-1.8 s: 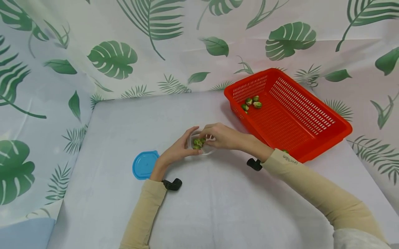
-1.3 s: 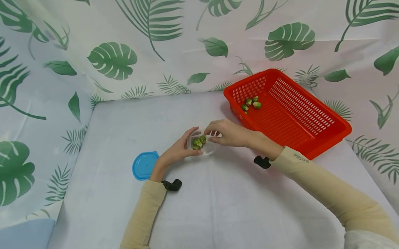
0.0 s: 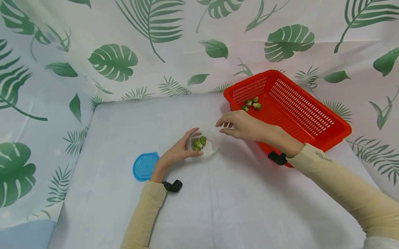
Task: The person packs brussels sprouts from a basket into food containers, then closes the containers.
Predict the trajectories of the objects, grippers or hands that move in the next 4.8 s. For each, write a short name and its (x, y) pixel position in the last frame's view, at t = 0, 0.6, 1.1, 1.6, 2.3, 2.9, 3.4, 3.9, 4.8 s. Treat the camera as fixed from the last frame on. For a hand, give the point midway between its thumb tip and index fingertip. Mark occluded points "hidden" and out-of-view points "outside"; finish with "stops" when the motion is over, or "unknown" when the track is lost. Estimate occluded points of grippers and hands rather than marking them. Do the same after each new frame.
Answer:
right hand: (225, 131) (236, 115) (246, 109) (254, 104) (254, 104) (251, 110) (251, 113) stops

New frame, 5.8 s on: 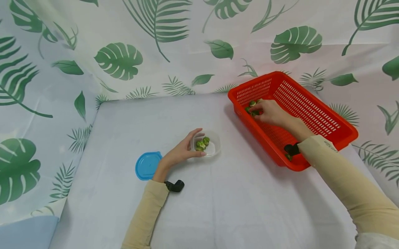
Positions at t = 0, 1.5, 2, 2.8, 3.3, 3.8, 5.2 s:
green brussels sprout: (254, 113) (251, 109) (246, 113) (233, 120) (227, 122) (223, 126) (211, 140)
right hand: (257, 115) (257, 110) (251, 114) (237, 122) (232, 125) (227, 129) (216, 142)

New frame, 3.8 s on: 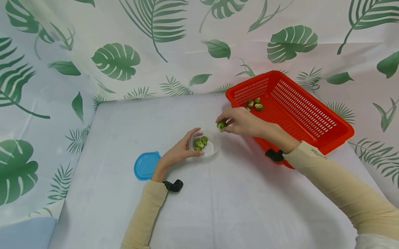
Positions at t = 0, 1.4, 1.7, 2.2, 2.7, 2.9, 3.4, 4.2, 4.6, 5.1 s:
green brussels sprout: (221, 125) (209, 139) (207, 142) (205, 146) (205, 148) stops
right hand: (226, 128) (215, 142) (212, 144) (211, 148) (210, 151) (211, 152) (211, 147) (210, 149) (210, 148) (213, 145)

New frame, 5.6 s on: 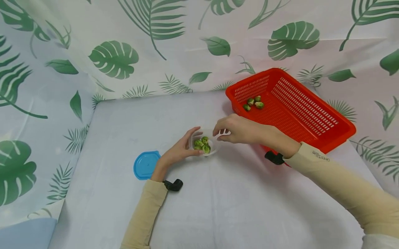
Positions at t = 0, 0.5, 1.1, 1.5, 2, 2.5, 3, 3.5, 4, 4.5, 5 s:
green brussels sprout: (287, 153) (287, 153) (287, 153) (287, 153) (287, 153) (287, 153) (287, 154) (287, 154) (287, 150) (283, 143) (278, 134)
right hand: (223, 139) (237, 132) (258, 132) (272, 133) (277, 140) (282, 146) (287, 150) (292, 153) (292, 149) (288, 143) (285, 134)

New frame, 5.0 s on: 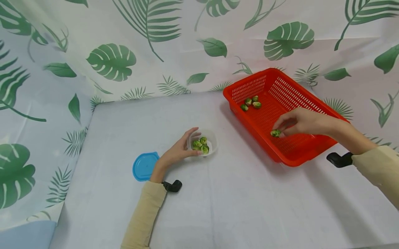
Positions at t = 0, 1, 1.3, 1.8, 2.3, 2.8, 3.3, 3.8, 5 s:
green brussels sprout: (276, 133) (258, 124) (249, 124) (236, 128) (226, 130) (216, 132) (210, 136) (205, 140) (202, 143)
right hand: (282, 133) (265, 124) (258, 125) (245, 127) (233, 130) (223, 132) (217, 137) (211, 140) (207, 143)

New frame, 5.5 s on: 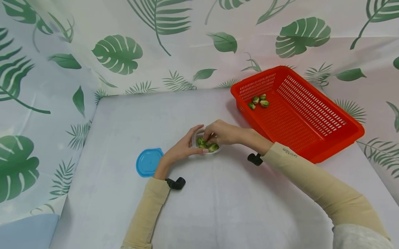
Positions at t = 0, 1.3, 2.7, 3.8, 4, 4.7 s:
right hand: (213, 142) (214, 139) (237, 107) (250, 98) (250, 98) (250, 104)

